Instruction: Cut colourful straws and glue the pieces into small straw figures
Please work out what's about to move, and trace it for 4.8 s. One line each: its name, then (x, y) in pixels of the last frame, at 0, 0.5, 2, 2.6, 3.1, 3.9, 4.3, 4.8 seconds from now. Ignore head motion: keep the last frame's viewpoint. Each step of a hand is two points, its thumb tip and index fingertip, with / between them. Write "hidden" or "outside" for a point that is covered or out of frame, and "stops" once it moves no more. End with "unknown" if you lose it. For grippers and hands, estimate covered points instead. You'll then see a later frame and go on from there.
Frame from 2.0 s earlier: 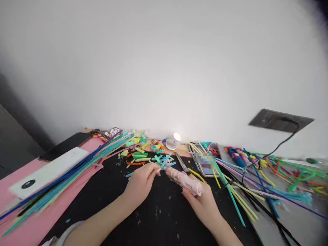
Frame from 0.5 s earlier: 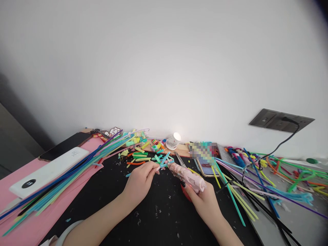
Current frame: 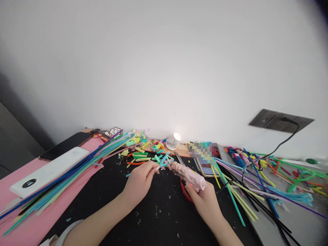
right hand: (187, 183)/(182, 173) (189, 181)/(184, 176) (186, 185)/(185, 185) (185, 186)/(183, 185) (187, 184)/(185, 184) (185, 184)/(185, 186) (188, 182)/(184, 179) (188, 182)/(183, 176)

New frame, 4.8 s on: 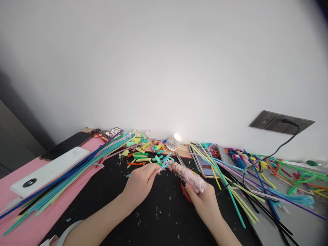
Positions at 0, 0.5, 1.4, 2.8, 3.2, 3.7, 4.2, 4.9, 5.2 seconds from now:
pink hot glue gun: (189, 177) (193, 174) (186, 183) (180, 180) (172, 196) (175, 200) stops
pair of short blue straw pieces: (165, 163) (165, 163) (166, 163) (162, 158) (168, 165) (178, 183) (178, 185) stops
left hand: (155, 169)/(161, 172) (155, 169)/(160, 172) (156, 170)/(161, 172) (153, 164)/(156, 168) (156, 169)/(160, 173) (164, 182)/(169, 187) (165, 182)/(169, 188) (168, 184)/(170, 191) (168, 189)/(170, 191)
right hand: (188, 183)/(184, 177) (190, 180)/(188, 173) (185, 188)/(187, 193) (189, 190)/(182, 177) (193, 197)/(180, 180) (187, 187)/(182, 175) (186, 187)/(180, 183) (185, 187)/(179, 186) (185, 188)/(179, 189)

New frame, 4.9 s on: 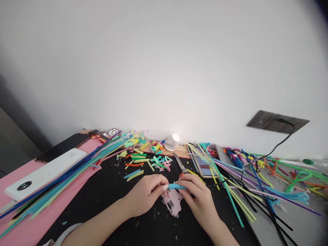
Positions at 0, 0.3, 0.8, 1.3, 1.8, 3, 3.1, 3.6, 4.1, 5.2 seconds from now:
left hand: (165, 185)/(168, 191) (165, 189)/(168, 191) (168, 192)/(169, 190) (168, 192)/(168, 193) (167, 193)/(166, 194) (166, 191)/(167, 192) stops

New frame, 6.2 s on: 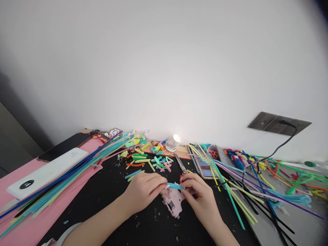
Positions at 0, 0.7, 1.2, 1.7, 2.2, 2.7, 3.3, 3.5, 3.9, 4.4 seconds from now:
left hand: (164, 184)/(167, 184) (152, 166)/(156, 169) (156, 170)/(158, 178) (165, 186)/(169, 187) (166, 188)/(170, 188) (167, 189)/(170, 189) (167, 191)/(172, 189) (167, 190)/(171, 188) (168, 192)/(173, 190) (167, 191)/(172, 190)

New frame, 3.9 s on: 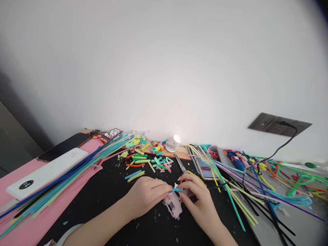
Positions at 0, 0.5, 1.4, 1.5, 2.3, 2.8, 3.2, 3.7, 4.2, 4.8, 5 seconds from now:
left hand: (168, 193)/(173, 191) (167, 191)/(172, 191) (166, 189)/(172, 188) (166, 189)/(172, 188) (170, 194)/(173, 191) (168, 193)/(172, 193) (169, 194)/(173, 195) (168, 192)/(171, 191) (166, 189)/(170, 189) (166, 187)/(168, 187) (165, 185)/(167, 187)

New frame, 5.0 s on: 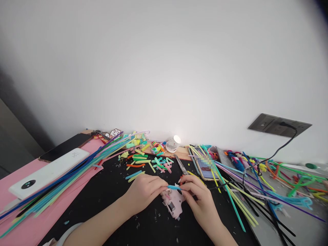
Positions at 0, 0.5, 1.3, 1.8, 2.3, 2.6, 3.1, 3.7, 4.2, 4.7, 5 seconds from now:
pair of short blue straw pieces: (174, 187) (169, 174) hidden hidden hidden (157, 172) (169, 190) (176, 193) (177, 194) (176, 195) (176, 198)
single short blue straw piece: (133, 174) hidden hidden hidden hidden hidden (167, 189) (175, 190) (176, 190) (173, 187) (174, 190)
short pale yellow-green straw piece: (135, 177) (135, 177) (135, 177) (140, 173) (145, 170) stops
left hand: (165, 186)/(167, 188) (159, 175)/(161, 176) (141, 164)/(141, 167) (141, 167)/(140, 170) (143, 162)/(148, 161) (152, 171)/(161, 168) (169, 191)/(174, 192) (168, 189)/(167, 197) (170, 191)/(169, 199) (171, 186)/(168, 191) (172, 192)/(166, 197)
right hand: (184, 189)/(180, 194) (190, 184)/(184, 189) (193, 183)/(186, 190) (192, 183)/(186, 190) (192, 184)/(186, 191) (192, 183)/(186, 189) (181, 193)/(177, 196) (185, 190)/(182, 195) (188, 188)/(185, 194) (184, 192)/(183, 198) (187, 189)/(186, 195)

